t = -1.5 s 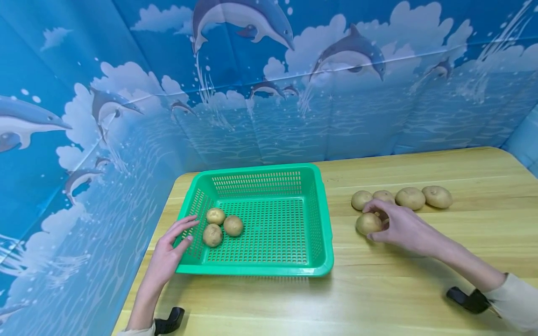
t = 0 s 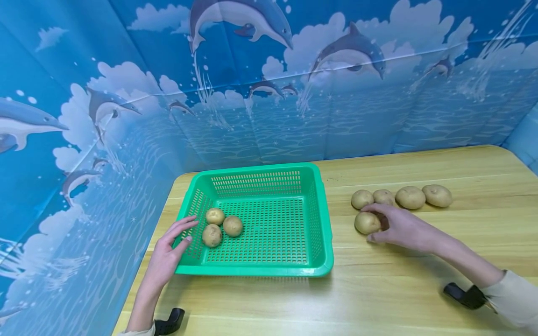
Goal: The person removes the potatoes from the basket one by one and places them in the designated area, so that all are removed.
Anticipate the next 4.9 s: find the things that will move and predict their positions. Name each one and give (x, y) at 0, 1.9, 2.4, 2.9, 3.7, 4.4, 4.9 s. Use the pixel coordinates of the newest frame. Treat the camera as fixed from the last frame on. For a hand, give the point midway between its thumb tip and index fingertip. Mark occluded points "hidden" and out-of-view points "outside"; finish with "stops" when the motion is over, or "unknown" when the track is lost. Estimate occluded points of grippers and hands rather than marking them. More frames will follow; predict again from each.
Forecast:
right hand: (370, 224) (304, 206) (274, 208) (246, 204) (232, 212) (235, 222) (238, 229)

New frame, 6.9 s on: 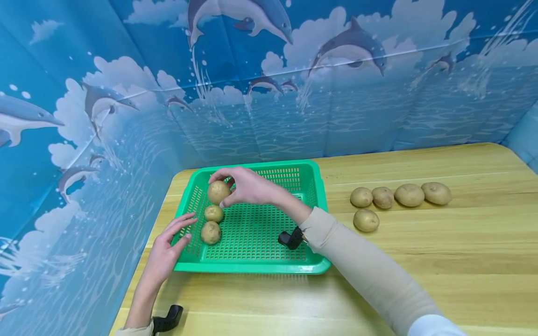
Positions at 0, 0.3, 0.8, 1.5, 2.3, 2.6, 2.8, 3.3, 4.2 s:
brown potato: (219, 192) (219, 191) (226, 190) (252, 198) (290, 207) (303, 209) (314, 207) (338, 208) (384, 210)
right hand: (223, 195) (224, 195) (231, 195) (257, 203) (295, 211) (309, 211) (320, 210) (344, 209) (389, 210)

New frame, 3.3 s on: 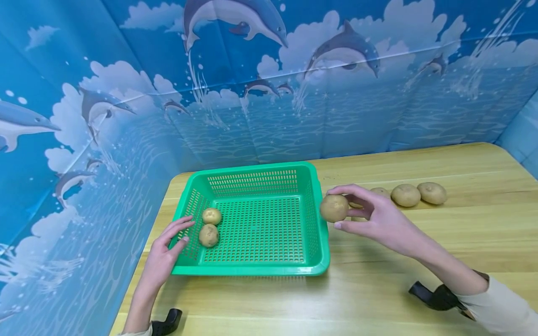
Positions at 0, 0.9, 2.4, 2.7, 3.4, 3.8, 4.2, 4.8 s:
brown potato: (334, 208) (380, 210) (390, 220) stops
right hand: (340, 209) (385, 210) (392, 219) (392, 218) (393, 216) (392, 216) (392, 215) (398, 215)

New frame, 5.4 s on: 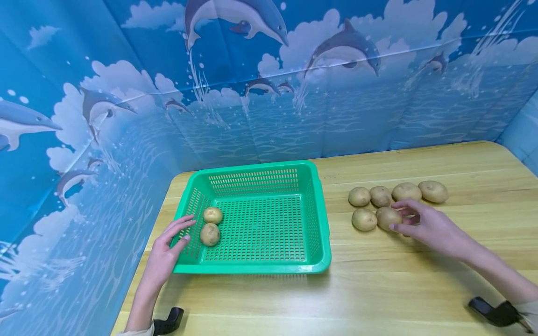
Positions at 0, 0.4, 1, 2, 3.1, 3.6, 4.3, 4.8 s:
right hand: (399, 215) (402, 215) (398, 216) (365, 201) (287, 206) (258, 199) (227, 199) (220, 207)

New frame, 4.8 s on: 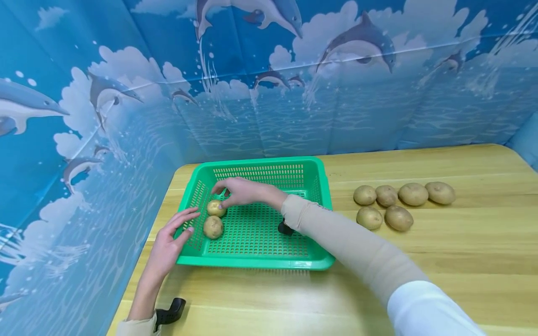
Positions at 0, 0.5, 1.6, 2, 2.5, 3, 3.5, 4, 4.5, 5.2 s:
small pale yellow potato: (216, 208) (216, 208) (217, 202) (222, 201) (231, 197) (242, 190) (261, 185) (281, 188) (306, 191) (345, 194)
right hand: (224, 201) (223, 208) (225, 205) (230, 206) (237, 203) (248, 196) (267, 190) (288, 193) (313, 195) (352, 197)

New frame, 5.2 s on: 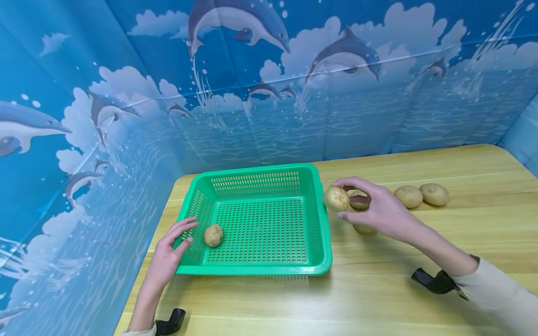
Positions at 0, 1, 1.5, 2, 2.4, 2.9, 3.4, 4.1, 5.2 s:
small pale yellow potato: (336, 199) (403, 210) (422, 215) (423, 220) (421, 217) (420, 217) (420, 217) hidden hidden
right hand: (343, 201) (409, 211) (428, 215) (427, 218) (426, 217) (429, 216) (425, 207) (367, 203) (300, 216)

